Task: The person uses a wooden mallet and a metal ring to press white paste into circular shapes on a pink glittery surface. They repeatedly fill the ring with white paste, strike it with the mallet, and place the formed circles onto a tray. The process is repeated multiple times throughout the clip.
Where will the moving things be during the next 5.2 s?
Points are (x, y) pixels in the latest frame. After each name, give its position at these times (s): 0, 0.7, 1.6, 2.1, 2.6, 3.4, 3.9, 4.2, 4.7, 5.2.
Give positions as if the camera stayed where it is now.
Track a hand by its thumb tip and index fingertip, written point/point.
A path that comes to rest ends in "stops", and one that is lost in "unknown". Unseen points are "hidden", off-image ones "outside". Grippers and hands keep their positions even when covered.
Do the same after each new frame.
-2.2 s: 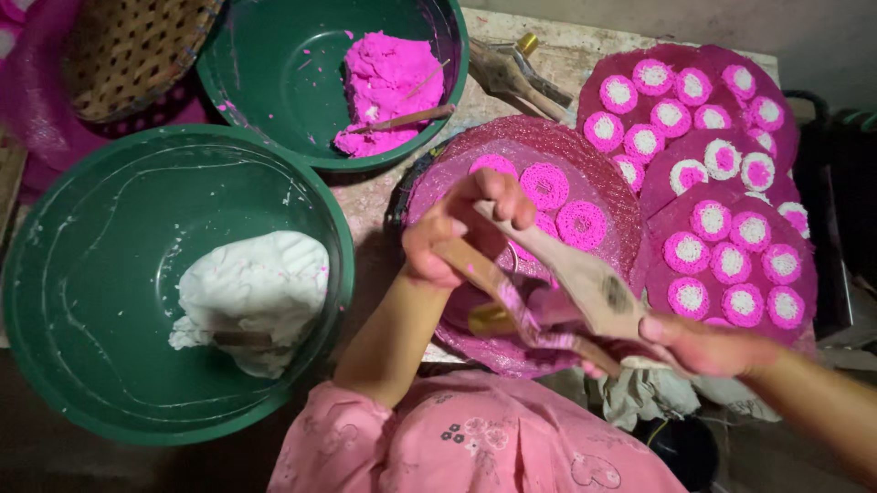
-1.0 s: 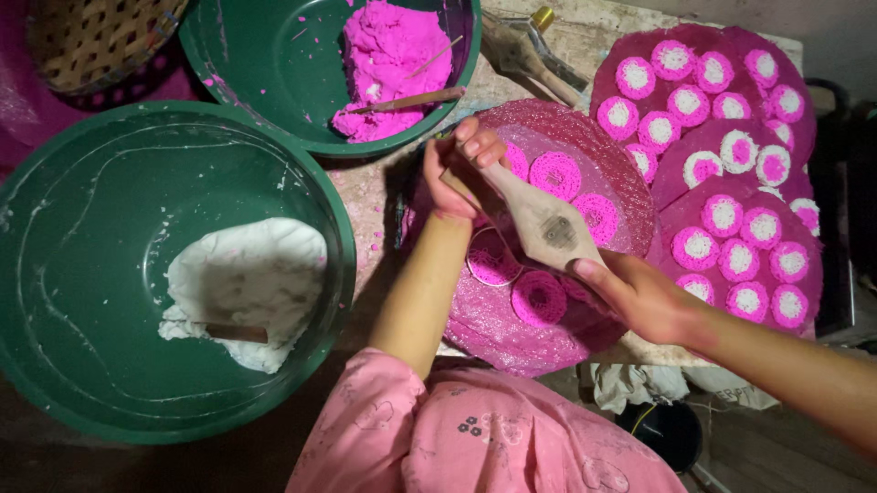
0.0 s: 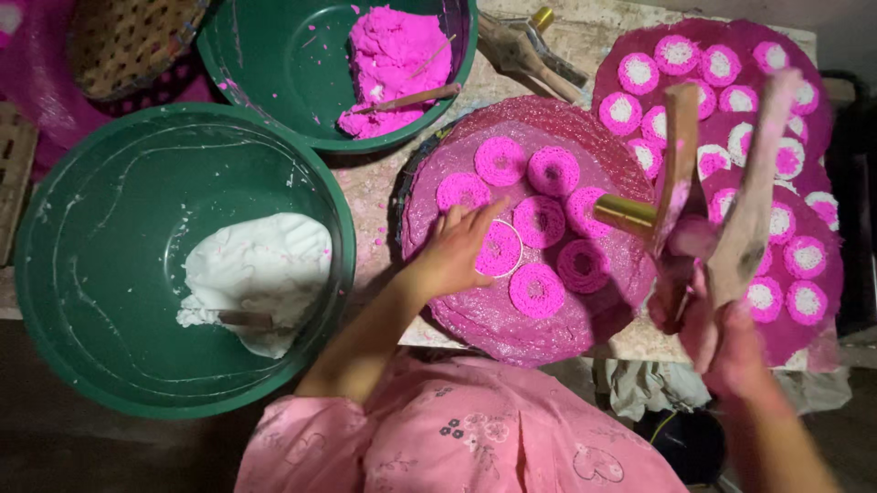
pink-stained wooden press with brass nozzle: (706, 230) (708, 270) outside outside outside stops
white-stained wood and metal press with brass nozzle: (521, 52) (521, 52) (521, 52) (521, 52) (518, 41) (536, 237) (520, 221) (515, 208) (487, 163) (473, 169)
thin ring mold: (496, 248) (415, 273) (377, 320) (369, 308) stops
left hand: (495, 285)/(503, 200) (432, 308)/(393, 227) (403, 341)/(361, 277) (392, 305)/(354, 250) (391, 301)/(368, 245) (432, 130)/(485, 121) (416, 125)/(457, 153) (404, 112)/(454, 140) (366, 64)/(417, 94) (346, 74)/(402, 64)
right hand: (743, 309)/(673, 298) (743, 346)/(661, 315) (470, 17)/outside outside/(453, 16) (512, 77)/(548, 34) (590, 252)/(579, 301) (562, 238)/(568, 265) (561, 227)/(564, 245) (525, 181)/(532, 196) (519, 180)/(510, 200)

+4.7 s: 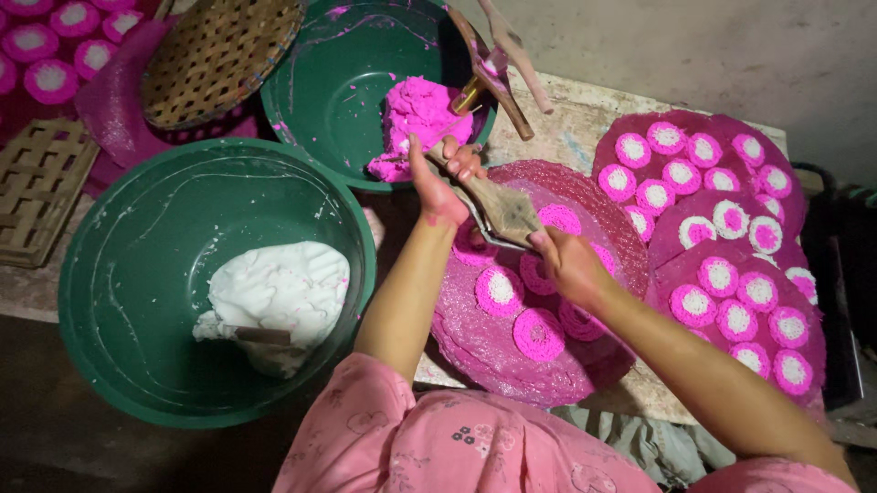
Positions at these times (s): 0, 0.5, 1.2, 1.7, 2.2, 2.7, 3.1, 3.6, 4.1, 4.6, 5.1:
white-stained wood and metal press with brass nozzle: (502, 212) (492, 215) (363, 453) (168, 336) (211, 279) (147, 284) (92, 323) (79, 323) (71, 321) (67, 323) (113, 303)
flat wooden spatula: (263, 336) (263, 336) (263, 336) (263, 336) (263, 336) (263, 336) hidden hidden hidden hidden (244, 288)
left hand: (406, 123)/(446, 150) (397, 129)/(442, 125) (327, 435)/(359, 412) (132, 377)/(192, 339) (243, 305)/(230, 277) (183, 270)/(125, 243) (97, 312)/(90, 287) (123, 304)/(68, 296) (116, 302)/(59, 293) (113, 304)/(47, 294) (160, 293)/(100, 274)
right hand: (533, 232)/(539, 247) (529, 229)/(520, 247) (388, 468)/(408, 414) (347, 256)/(317, 234) (234, 295)/(197, 256) (193, 300)/(113, 303) (261, 317)/(258, 305) (240, 300)/(246, 298) (320, 324)/(319, 323) (259, 329)/(271, 326) (283, 280)/(274, 277)

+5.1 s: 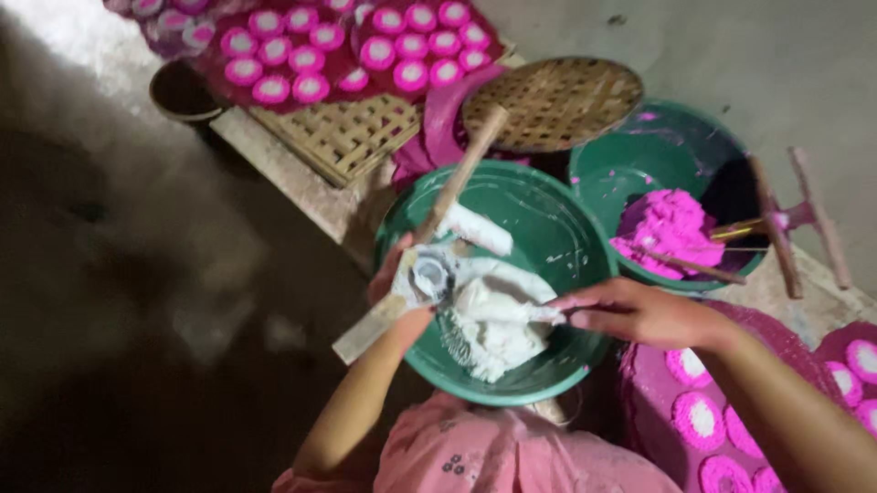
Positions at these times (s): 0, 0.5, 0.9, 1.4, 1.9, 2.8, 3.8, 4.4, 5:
white-stained wood and metal press with brass nozzle: (430, 267) (493, 292) (470, 248) (480, 238) (499, 268) (443, 260) (624, 344) (693, 470) outside
flat wooden spatula: (548, 312) (529, 273) (512, 238) (523, 258) (523, 268) (525, 286) (452, 313) stops
round pink mesh sheet with eight dough circles: (726, 404) (726, 404) (726, 404) (726, 404) (726, 404) (726, 404) (726, 404) (726, 404) (731, 434)
round tray stacked with pink and red mesh sheets: (726, 404) (726, 404) (726, 404) (726, 404) (726, 404) (726, 404) (726, 404) (726, 404) (721, 433)
left hand: (453, 275)/(428, 242) (515, 321)/(516, 277) (487, 259)/(472, 221) (495, 247)/(464, 196) (504, 295)/(503, 230) (461, 278)/(453, 241) (578, 392)/(604, 345) (658, 479)/(675, 426) (634, 413)/(615, 352)
right hand: (573, 322)/(550, 313) (542, 325)/(534, 308) (562, 297)/(551, 250) (548, 286)/(543, 250) (555, 302)/(551, 292) (571, 314)/(567, 293) (738, 318)/(679, 248) outside outside

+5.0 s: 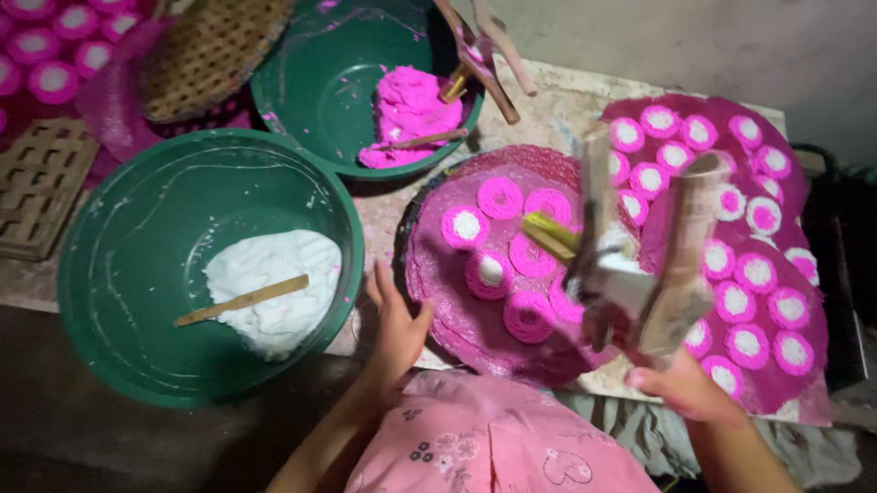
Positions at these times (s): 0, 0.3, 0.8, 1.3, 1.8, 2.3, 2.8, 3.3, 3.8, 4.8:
white-stained wood and metal press with brass nozzle: (637, 281) (696, 275) (539, 306) (530, 274) (516, 274) (588, 303) (584, 290) (569, 237) (582, 244) (633, 243)
left hand: (432, 294)/(386, 253) (414, 275)/(398, 234) (431, 214)/(503, 181) (432, 201)/(451, 191) (421, 191)/(447, 188) (504, 212)/(522, 210) (504, 196)/(524, 200) (494, 145)/(511, 154) (510, 149)/(529, 148) (572, 132)/(598, 143)
right hand: (636, 377)/(624, 313) (673, 363)/(654, 301) (606, 334)/(555, 348) (574, 304)/(569, 342) (562, 306)/(550, 327) (637, 333)/(625, 367) (622, 319)/(618, 346) (602, 264)/(599, 281) (626, 275)/(598, 306) (669, 269)/(649, 309)

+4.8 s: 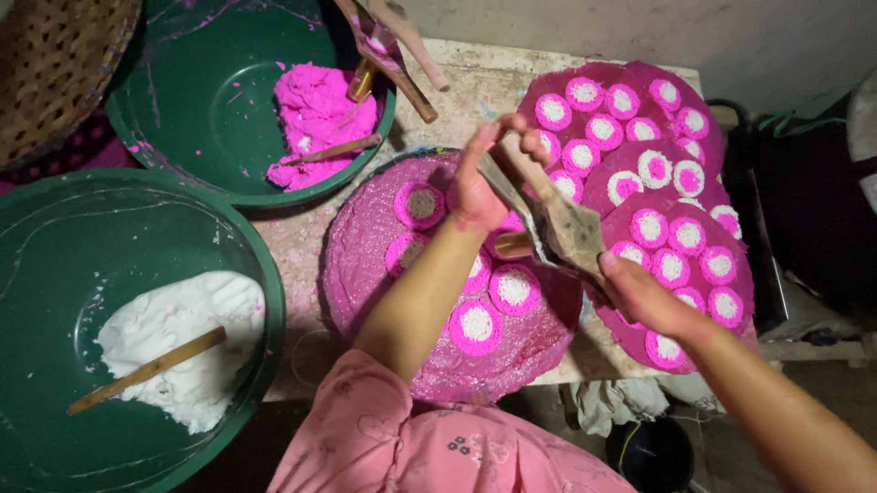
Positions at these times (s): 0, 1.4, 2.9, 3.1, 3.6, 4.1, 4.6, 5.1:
white-stained wood and metal press with brass nozzle: (565, 236) (500, 168) (493, 99) (461, 98) (462, 108) stops
round pink mesh sheet with eight dough circles: (459, 274) (459, 274) (459, 274) (459, 274) (459, 274) (457, 267) (523, 268) (688, 326)
left hand: (485, 128)/(514, 136) (433, 66)/(439, 95) (373, 271)/(357, 236) (346, 301)/(332, 276) (363, 289)/(346, 254) (378, 288)/(369, 250) (451, 248)/(463, 197) (641, 277)/(698, 238)
right hand: (603, 254)/(589, 295) (528, 175)/(528, 182) (490, 121)/(525, 99) (463, 117)/(489, 93) (530, 202)/(533, 188) (539, 229)/(546, 224) (620, 256)/(619, 250) (779, 366)/(779, 366)

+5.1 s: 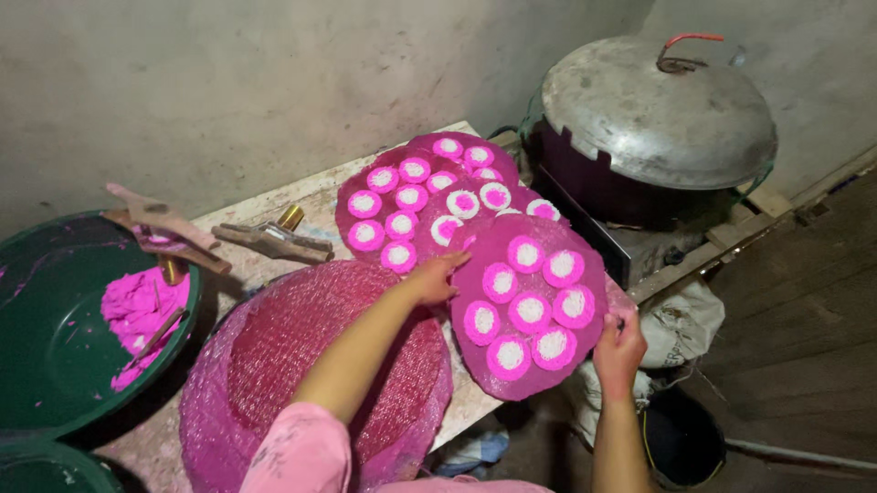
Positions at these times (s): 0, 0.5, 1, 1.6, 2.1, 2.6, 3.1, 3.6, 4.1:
white-stained wood and metal press with brass nozzle: (277, 241) (277, 241) (277, 241) (277, 241) (277, 241) (277, 241) (277, 241) (270, 239) (279, 183)
thin ring mold: outside outside outside outside outside outside outside outside (260, 471)
round pink mesh sheet with eight dough circles: (529, 311) (520, 317) (486, 316) stops
round tray stacked with pink and red mesh sheets: (318, 383) (318, 383) (325, 382) (303, 384) (296, 385) (276, 391) stops
left hand: (469, 293)/(488, 241) (445, 285)/(450, 249) (212, 430)/(179, 406) (230, 440)/(172, 421) (209, 453)/(199, 428) outside/(180, 473) outside outside (247, 476)/(242, 468)
right hand: (608, 303)/(610, 302) (596, 328)/(607, 322) (452, 344)/(452, 332) (382, 348)/(380, 314) (333, 445)/(310, 396) (210, 253)/(219, 251) (127, 189)/(153, 222) (270, 252)/(283, 234) (260, 203)/(276, 224)

